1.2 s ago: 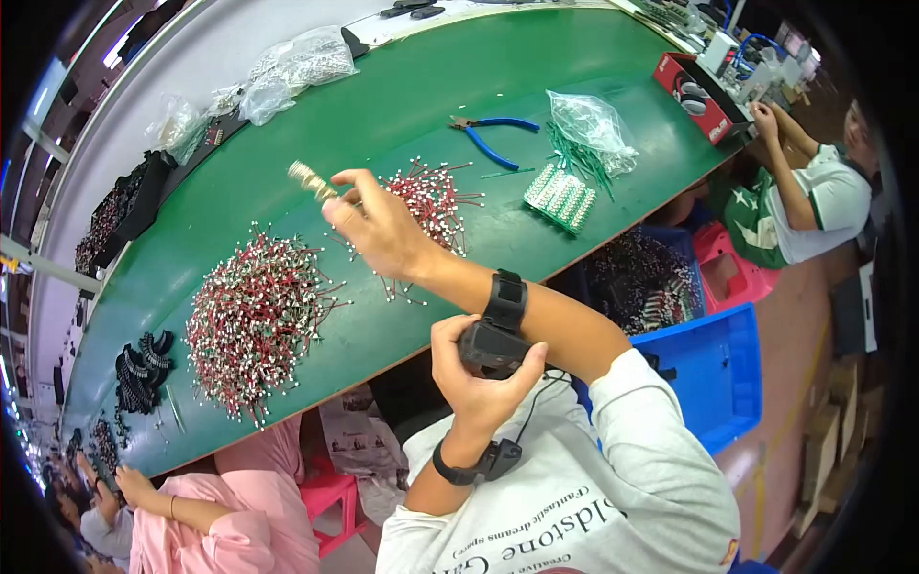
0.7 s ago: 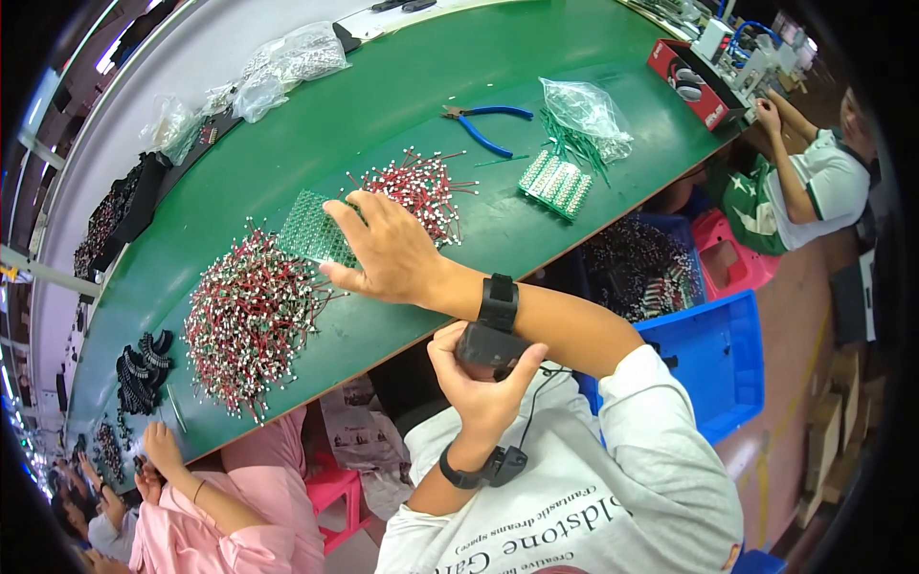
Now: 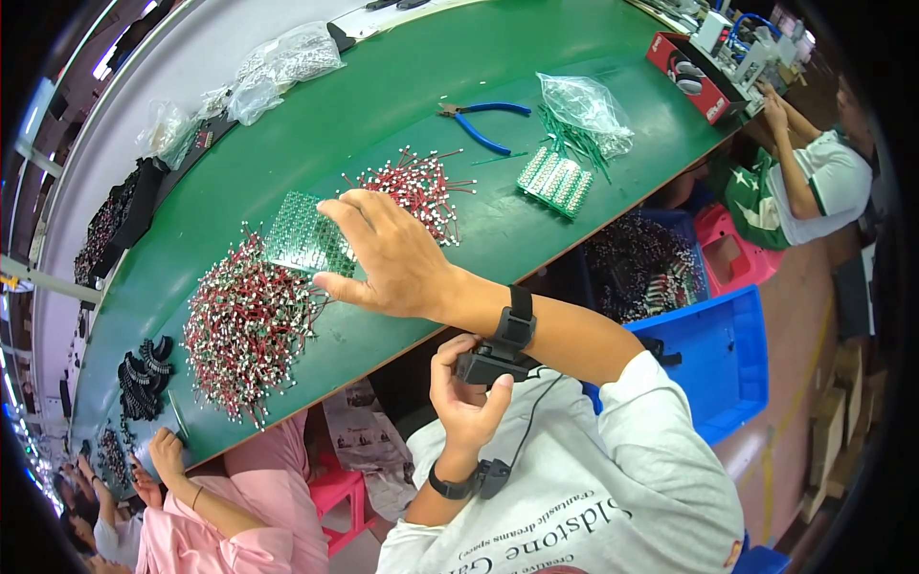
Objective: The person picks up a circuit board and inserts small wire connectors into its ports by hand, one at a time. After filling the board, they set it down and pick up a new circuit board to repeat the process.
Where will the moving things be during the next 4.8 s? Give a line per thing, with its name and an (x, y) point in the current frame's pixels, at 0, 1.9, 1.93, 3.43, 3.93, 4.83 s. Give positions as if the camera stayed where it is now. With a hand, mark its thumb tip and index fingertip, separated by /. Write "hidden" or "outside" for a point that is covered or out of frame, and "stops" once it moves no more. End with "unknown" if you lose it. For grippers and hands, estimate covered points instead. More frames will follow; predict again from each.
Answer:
green circuit board with white ports: (309, 237) (294, 254) (297, 258) (351, 240) (318, 224) (316, 224)
left hand: (507, 376)/(469, 340) (317, 239)/(262, 188) (310, 243)/(261, 190) (272, 203)/(342, 174) (303, 221)/(304, 180) (306, 222)/(310, 185)
right hand: (323, 279)/(331, 204) (361, 424)/(364, 399) (361, 426)/(362, 399) (354, 208)/(348, 196) (341, 206)/(343, 213) (382, 187)/(370, 173)

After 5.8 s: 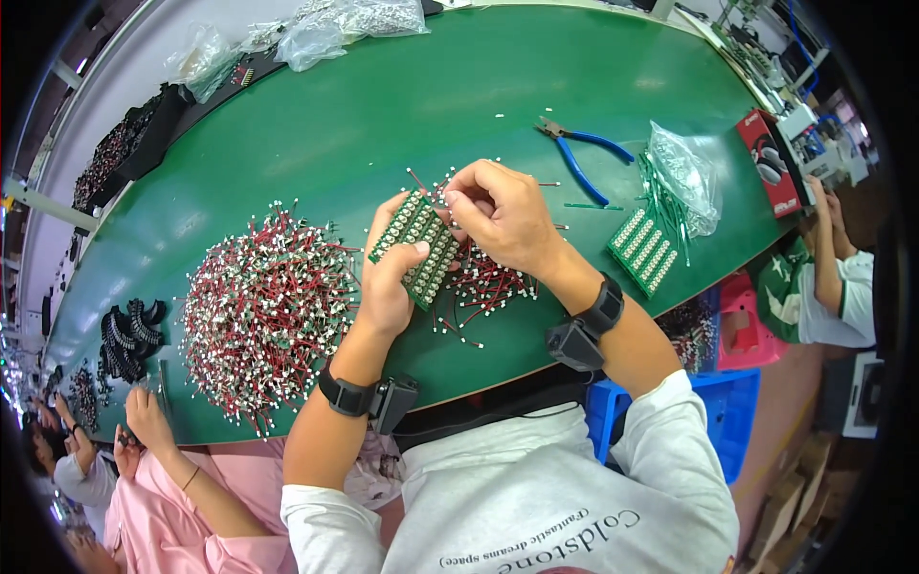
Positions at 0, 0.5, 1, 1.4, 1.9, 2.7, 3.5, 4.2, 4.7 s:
green circuit board with white ports: (416, 247) (429, 250) (432, 249) (414, 224) (378, 223) (466, 339) (405, 333) stops
red wire with white connectors: (421, 182) (420, 182) (418, 182) (440, 163) (384, 156) hidden (362, 284) stops
red wire with white connectors: hidden hidden hidden hidden hidden (453, 176) (393, 291) (401, 291) hidden
left hand: (420, 248)/(423, 191) (444, 266)/(429, 207) (442, 275)/(425, 204) (430, 237)/(405, 178) (387, 227)/(357, 173) (480, 353)/(472, 285) (417, 345)/(370, 291) (419, 349)/(379, 294) (422, 342)/(382, 295)
right hand: (451, 193)/(453, 194) (446, 203)/(451, 201) (445, 205)/(448, 201) (474, 162)/(464, 155) (442, 217)/(444, 199) (460, 171)/(456, 166) (411, 301)/(411, 293) (415, 303)/(422, 297) (416, 307)/(421, 302)

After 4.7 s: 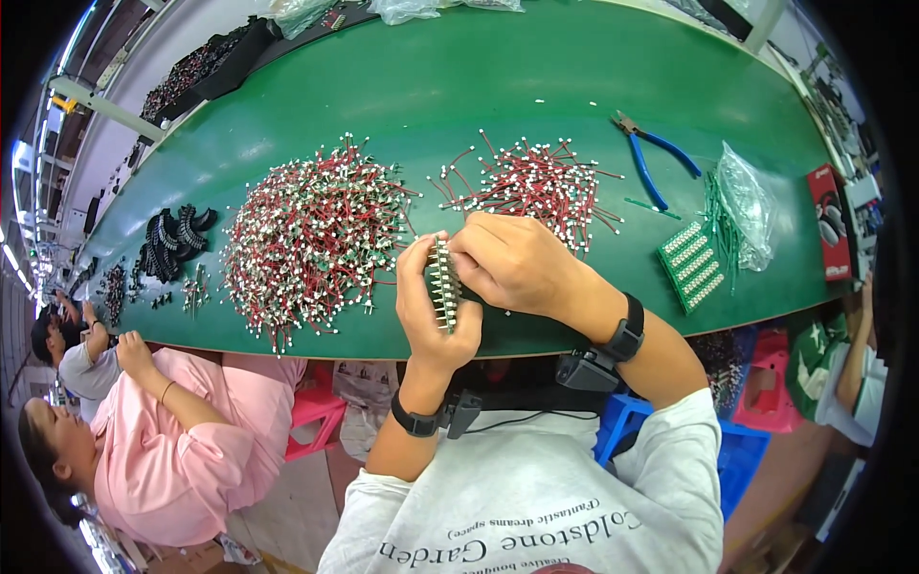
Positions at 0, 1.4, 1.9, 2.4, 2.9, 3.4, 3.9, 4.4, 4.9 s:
green circuit board with white ports: (445, 284) (448, 279) (454, 271) (425, 268) (425, 268) (422, 269) (425, 267) (424, 271) (435, 275)
red wire with white connectors: hidden (444, 239) (452, 228) (441, 217) (440, 215) (435, 217) (433, 212) (430, 220) hidden
red wire with white connectors: hidden hidden hidden hidden hidden hidden hidden (450, 234) (436, 261)
left hand: (458, 296)/(431, 239) (463, 294)/(431, 234) (473, 293)/(439, 223) (442, 282)/(392, 222) (445, 281)/(395, 224) (442, 282)/(391, 223) (445, 279)/(395, 223) (436, 283)/(388, 226) (451, 287)/(409, 226)
right hand: (460, 256)/(466, 252) (460, 243)/(469, 242) (466, 231)/(471, 231) (501, 132)/(504, 125) (487, 123)/(491, 118) (512, 126)/(507, 117) (489, 118)/(494, 117) (465, 227)/(453, 213) (446, 262)/(440, 253)

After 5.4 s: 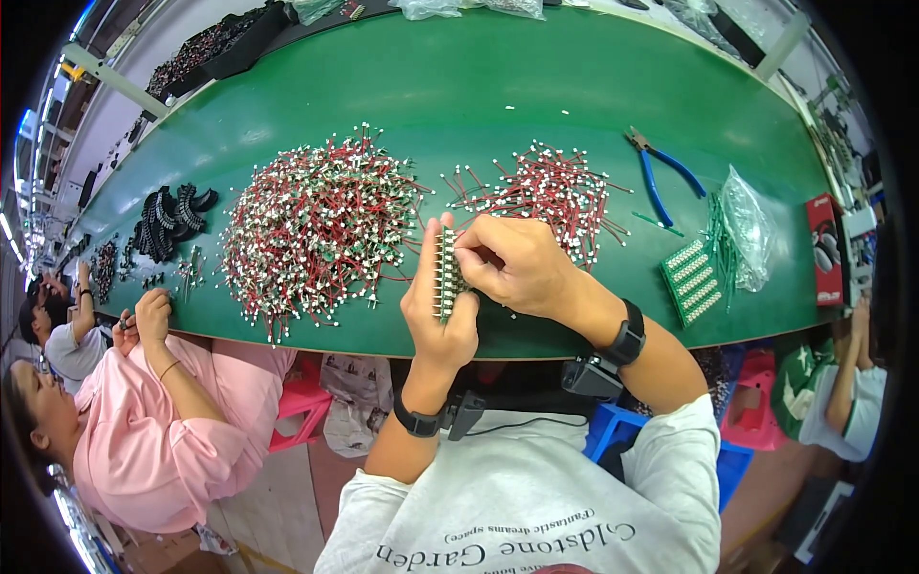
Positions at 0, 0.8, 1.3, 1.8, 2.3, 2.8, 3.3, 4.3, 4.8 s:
green circuit board with white ports: (449, 273) (451, 271) (456, 271) (434, 268) (428, 272) (419, 270) (427, 271) (436, 270) (439, 268)
red wire with white connectors: (458, 251) (458, 242) (465, 242) (453, 229) (440, 226) hidden hidden hidden hidden
red wire with white connectors: hidden hidden hidden hidden (490, 196) (428, 288) (451, 276) (465, 263) (451, 256)
left hand: (452, 289)/(427, 221) (454, 289)/(431, 219) (459, 288)/(437, 217) (446, 285)/(400, 219) (439, 288)/(396, 222) (434, 280)/(394, 224) (444, 280)/(406, 222) (456, 278)/(420, 220) (458, 279)/(423, 224)
right hand: (466, 255)/(469, 248) (468, 253)/(471, 247) (472, 244)/(478, 241) (484, 182)/(481, 165) (499, 192)/(496, 190) (445, 289)/(440, 277) (455, 279)/(450, 270) (452, 260)/(455, 250) (457, 256)/(457, 250)

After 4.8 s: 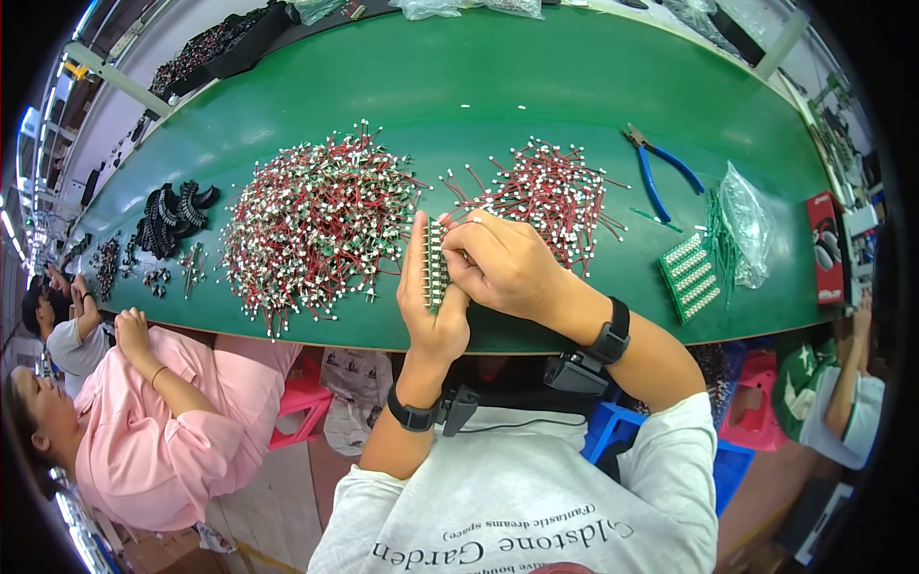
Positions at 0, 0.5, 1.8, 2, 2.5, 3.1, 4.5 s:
green circuit board with white ports: (437, 263) (445, 265) (418, 265) (418, 267) (425, 259) (436, 260) (436, 262)
red wire with white connectors: (447, 250) (451, 239) (429, 228) (425, 226) hidden hidden hidden
red wire with white connectors: hidden hidden (471, 175) (472, 174) (443, 256) stops
left hand: (455, 274)/(421, 219) (457, 287)/(427, 218) (433, 275)/(383, 218) (431, 276)/(380, 220) (440, 268)/(404, 218) (457, 259)/(422, 209) (455, 259)/(420, 216)
right hand: (454, 249)/(453, 243) (457, 248)/(460, 242) (476, 191)/(480, 183) (487, 189)/(489, 185) (454, 259)/(450, 249) (458, 259)/(454, 250) (458, 258)/(464, 257)

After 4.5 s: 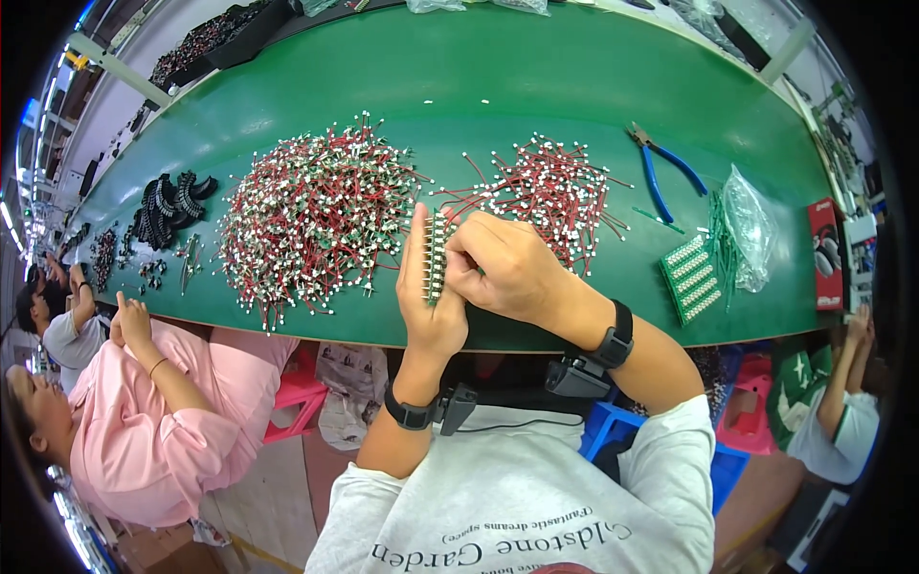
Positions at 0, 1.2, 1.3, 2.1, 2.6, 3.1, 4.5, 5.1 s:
green circuit board with white ports: (435, 257) (439, 254) (441, 253) (414, 256) (415, 256) (412, 258) (400, 258) (417, 244)
red wire with white connectors: (447, 250) (446, 242) (447, 243) (441, 232) (446, 237) (438, 244) (426, 238) hidden
red wire with white connectors: hidden hidden hidden hidden hidden (462, 253) (474, 268) (453, 264)
left hand: (455, 254)/(419, 210) (453, 265)/(424, 204) (453, 264)/(424, 204) (427, 264)/(382, 214) (431, 268)/(385, 216) (431, 270)/(382, 215) (412, 263)/(359, 215) (433, 255)/(387, 203)
right hand: (458, 254)/(464, 252) (457, 245)/(462, 245) (458, 243)/(462, 241) (452, 249)/(450, 240) (455, 252)/(457, 251) (461, 264)/(467, 263) (490, 254)/(478, 261) (461, 265)/(460, 261)

